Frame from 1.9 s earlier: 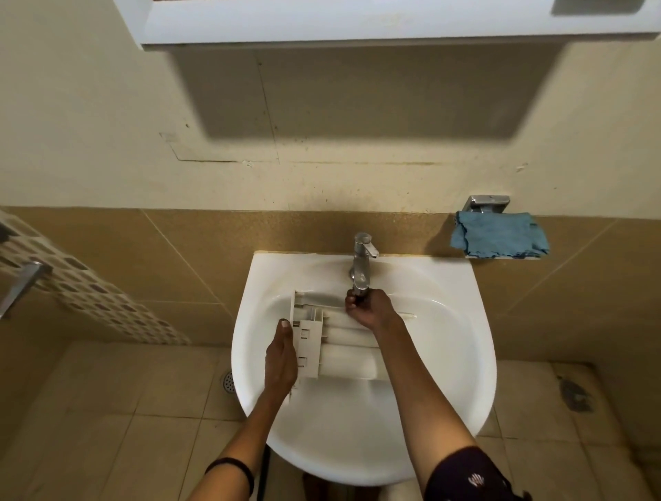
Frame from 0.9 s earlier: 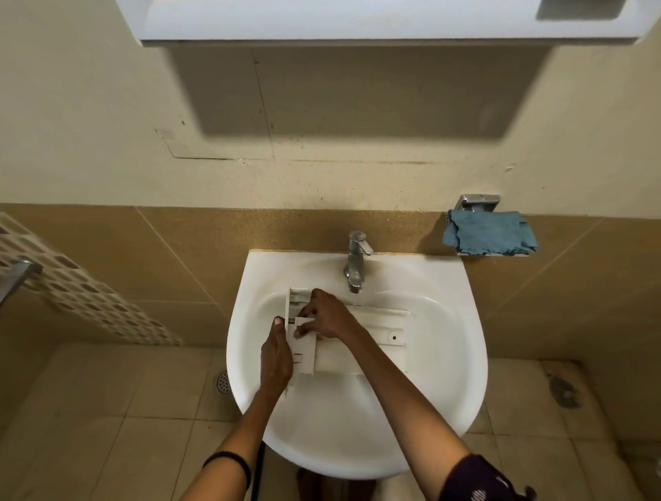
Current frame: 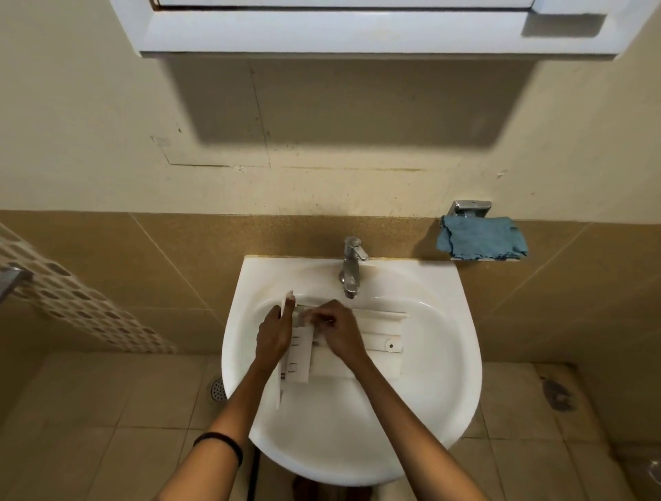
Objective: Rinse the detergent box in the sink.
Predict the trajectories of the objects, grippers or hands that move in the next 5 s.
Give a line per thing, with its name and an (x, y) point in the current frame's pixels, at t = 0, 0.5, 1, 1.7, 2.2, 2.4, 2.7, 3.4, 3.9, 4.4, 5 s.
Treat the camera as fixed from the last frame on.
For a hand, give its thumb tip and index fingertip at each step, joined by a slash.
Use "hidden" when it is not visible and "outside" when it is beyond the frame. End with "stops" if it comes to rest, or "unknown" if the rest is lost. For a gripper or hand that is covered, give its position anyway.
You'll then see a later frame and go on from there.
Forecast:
left hand: (292, 292)/(300, 307) (282, 289)/(296, 295) (278, 306)/(296, 309) (278, 307)/(295, 316) (278, 311)/(299, 319) (277, 311)/(298, 316) (281, 305)/(301, 315) (277, 311)/(300, 316) unknown
right hand: (312, 318)/(304, 317) (356, 292)/(350, 282) (373, 288)/(369, 288) (356, 283)/(360, 282) unknown

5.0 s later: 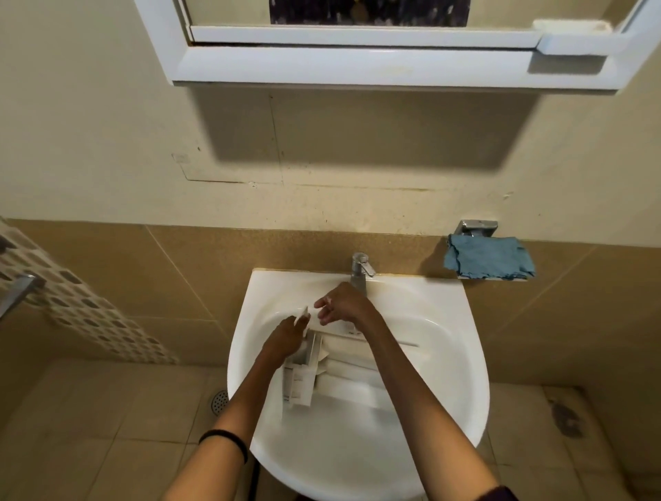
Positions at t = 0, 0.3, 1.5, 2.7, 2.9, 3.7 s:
white plastic detergent drawer: (344, 368) (341, 364) (336, 359) (316, 345) (310, 340) (324, 347)
left hand: (304, 315)/(302, 322) (297, 316)/(293, 308) (307, 303)/(299, 308) (254, 296)/(260, 307) (244, 295)/(259, 303) (273, 299)/(283, 307)
right hand: (328, 304)/(322, 311) (322, 357)/(315, 343) (383, 334)/(379, 361) (364, 334)/(356, 331) unknown

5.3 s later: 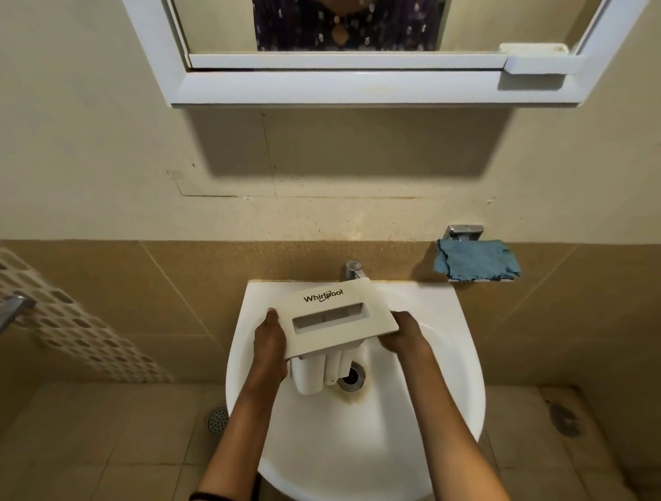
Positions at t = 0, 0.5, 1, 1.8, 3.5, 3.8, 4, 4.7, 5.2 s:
white plastic detergent drawer: (330, 339) (305, 334) (306, 336) (324, 341) hidden (314, 343) (321, 345) (330, 348) (338, 345)
left hand: (271, 308)/(284, 311) (237, 315)/(247, 316) (239, 316)/(250, 316) (272, 302)/(283, 306) unknown

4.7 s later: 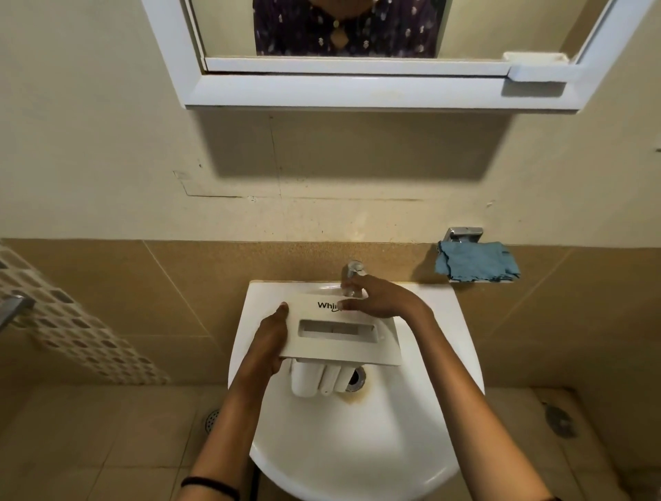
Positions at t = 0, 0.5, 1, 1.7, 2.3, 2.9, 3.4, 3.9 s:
white plastic detergent drawer: (334, 347) (343, 343) (348, 332) (315, 306) (319, 348) (323, 362) (326, 373) (331, 378)
left hand: (285, 301)/(295, 309) (306, 284)/(312, 296) (290, 311)/(290, 330) (300, 313)/(297, 285) (299, 357)/(300, 319) unknown
right hand: (335, 304)/(341, 289) (347, 296)/(356, 308) (353, 291)/(357, 295) (352, 383)/(355, 364) (397, 330)/(388, 324) unknown

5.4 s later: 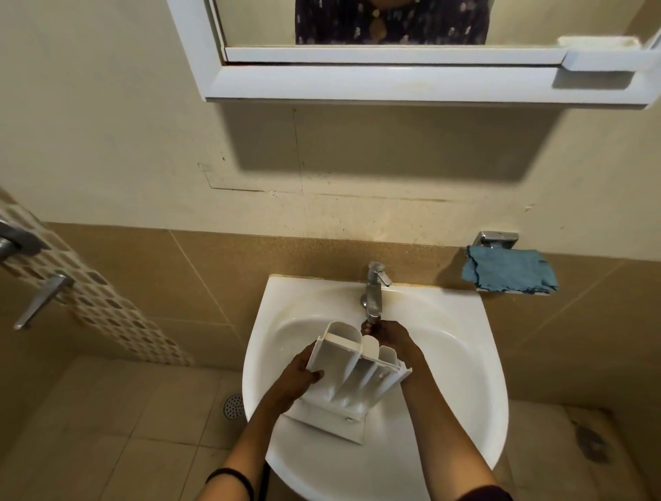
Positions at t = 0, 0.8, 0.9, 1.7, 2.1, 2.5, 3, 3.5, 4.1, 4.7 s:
white plastic detergent drawer: (345, 383) (344, 382) (344, 382) (344, 381) (344, 381) (345, 381) (345, 381) (341, 382) (374, 351) (366, 364)
right hand: (361, 328)/(368, 328) (362, 347)/(361, 337) (365, 338)/(364, 334) (377, 329)/(369, 329) (386, 323)/(397, 322) (395, 342)/(384, 335) (384, 343)/(380, 334) (354, 371)/(367, 346) (416, 370)/(431, 321) (410, 375)/(411, 357)

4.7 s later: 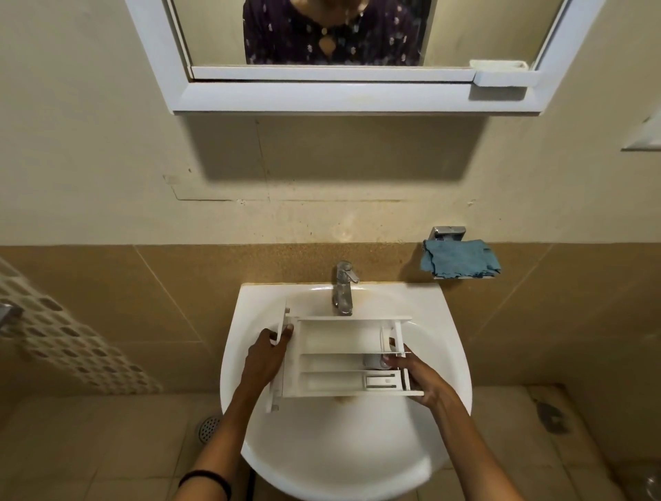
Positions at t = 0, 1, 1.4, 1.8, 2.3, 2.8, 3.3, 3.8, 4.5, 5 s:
left hand: (289, 326)/(279, 332) (291, 330)/(294, 341) (298, 337)/(292, 341) (302, 358)/(298, 353) (297, 359)/(300, 358) (298, 355)/(300, 356) (296, 358)/(297, 355) (297, 356)/(300, 353) (295, 363)/(294, 346) (284, 363)/(279, 342)
right hand: (383, 363)/(383, 346) (385, 345)/(383, 342) (386, 345)/(386, 342) (389, 340)/(391, 330) (366, 320)/(355, 315) (351, 327)/(345, 321) (367, 327)/(370, 325) (353, 268)/(358, 282) (349, 339)/(351, 334) (316, 351)/(308, 340)

